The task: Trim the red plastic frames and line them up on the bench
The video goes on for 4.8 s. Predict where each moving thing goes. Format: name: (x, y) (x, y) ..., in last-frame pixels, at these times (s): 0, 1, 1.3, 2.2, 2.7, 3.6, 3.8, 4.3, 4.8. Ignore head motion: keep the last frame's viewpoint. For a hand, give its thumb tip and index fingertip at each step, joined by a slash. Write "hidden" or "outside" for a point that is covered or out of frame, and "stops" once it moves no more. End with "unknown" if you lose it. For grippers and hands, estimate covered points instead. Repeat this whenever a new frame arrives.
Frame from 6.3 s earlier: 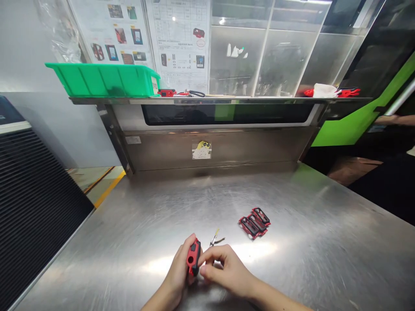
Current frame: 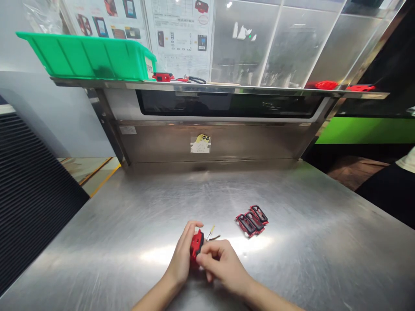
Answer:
red and black plastic frame: (196, 247) (203, 250) (203, 249) (200, 245) (200, 245) (200, 244) (199, 243) (190, 238) (193, 242)
left hand: (195, 224)/(203, 231) (205, 227)/(213, 268) (205, 227)/(213, 268) (194, 222)/(210, 254) (198, 222)/(216, 255) (198, 224)/(208, 251) (196, 222)/(207, 246) (191, 218)/(198, 232) (193, 221)/(201, 244)
right hand: (195, 256)/(199, 270) (208, 232)/(213, 259) (208, 230)/(212, 257) (208, 234)/(203, 234) (207, 227)/(202, 245) (211, 227)/(209, 243) (213, 228)/(210, 232) (215, 239)/(214, 238) (205, 235)/(204, 226)

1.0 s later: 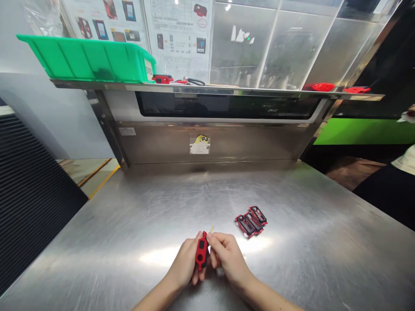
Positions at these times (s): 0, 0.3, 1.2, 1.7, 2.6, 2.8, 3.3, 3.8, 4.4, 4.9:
red and black plastic frame: (202, 251) (202, 250) (199, 247) (199, 246) (199, 245) (198, 244) (190, 239) (192, 243) stops
small yellow-handled cutters: (211, 232) (211, 232) (211, 232) (211, 232) (211, 232) (211, 232) (211, 235) (207, 233) (210, 228) (196, 245)
left hand: (204, 229)/(212, 270) (204, 229)/(212, 269) (193, 223)/(209, 255) (197, 223)/(216, 256) (197, 225)/(207, 252) (195, 223)/(206, 247) (190, 220)/(198, 233) (192, 222)/(201, 245) (192, 221)/(202, 239) (193, 222)/(200, 250)
right hand: (207, 233)/(212, 260) (207, 231)/(211, 258) (207, 235)/(202, 235) (206, 229)/(201, 246) (210, 228)/(208, 244) (213, 229)/(209, 233) (214, 240)/(213, 239) (204, 237)/(203, 228) (209, 228)/(211, 226) (199, 251)/(198, 242)

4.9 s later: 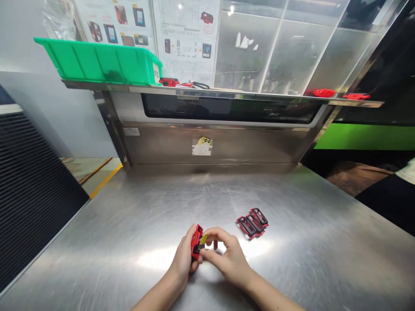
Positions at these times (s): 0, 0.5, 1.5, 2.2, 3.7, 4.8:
small yellow-handled cutters: (202, 243) (202, 242) (209, 236) (204, 243) (202, 244) (209, 230)
right hand: (203, 250)/(201, 242) (202, 252)/(200, 244) (208, 236)/(208, 237) (203, 252)/(202, 244) (201, 248)/(199, 248) (208, 235)/(207, 228)

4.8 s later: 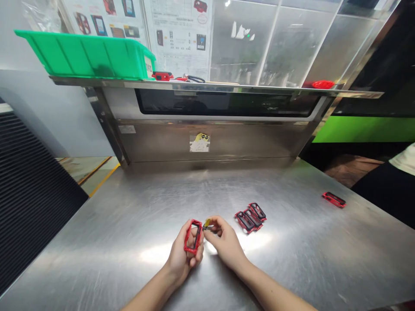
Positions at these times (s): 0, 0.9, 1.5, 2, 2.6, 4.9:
red and black plastic frame: (193, 237) (196, 243) (199, 247) (202, 246) (203, 247) (205, 259)
left hand: (193, 218)/(200, 242) (199, 225)/(205, 252) (197, 226)/(204, 248) (202, 227)/(206, 250) (204, 228)/(204, 252) (202, 256)/(200, 263)
right hand: (206, 231)/(205, 223) (203, 242)/(194, 232) (206, 242)/(196, 236) (207, 248)/(200, 227) (209, 251)/(201, 235) (211, 250)/(214, 268)

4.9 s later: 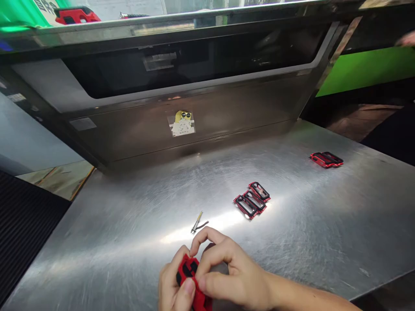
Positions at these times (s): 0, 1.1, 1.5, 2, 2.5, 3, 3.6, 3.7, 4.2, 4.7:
red and black plastic frame: (193, 283) (195, 284) (196, 281) (194, 280) (194, 278) (195, 277) (196, 279) (195, 279) (190, 293) (190, 294)
left hand: (190, 278)/(194, 277) (189, 274)/(195, 277) (196, 267)/(199, 272) (194, 266)/(196, 272) (193, 266)/(197, 271) (196, 269)/(199, 269) (196, 269)/(200, 270) (192, 267)/(199, 267) (188, 284)/(198, 258) (187, 287)/(199, 257)
right hand: (195, 282)/(204, 301) (205, 294)/(204, 300) (208, 292)/(206, 296) (203, 285)/(206, 295) (210, 295)/(206, 295) (207, 290)/(210, 296) (206, 291)/(208, 297) (209, 296)/(207, 298) (200, 306)/outside outside

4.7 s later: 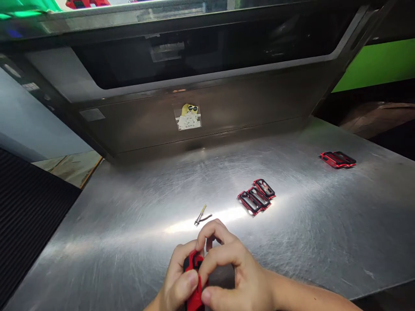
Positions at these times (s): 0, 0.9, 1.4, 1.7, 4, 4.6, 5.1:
red and black plastic frame: (194, 280) (201, 275) (200, 279) (203, 278) hidden hidden hidden
red and black plastic frame: (249, 204) (249, 204) (249, 204) (249, 204) (249, 204) (237, 203) (191, 213)
left hand: (191, 273)/(202, 247) (219, 290)/(203, 277) (216, 293)/(204, 275) (217, 296)/(206, 277) unknown
right hand: (205, 298)/(207, 300) (213, 281)/(209, 295) (212, 286)/(210, 296) (218, 284)/(209, 300) unknown

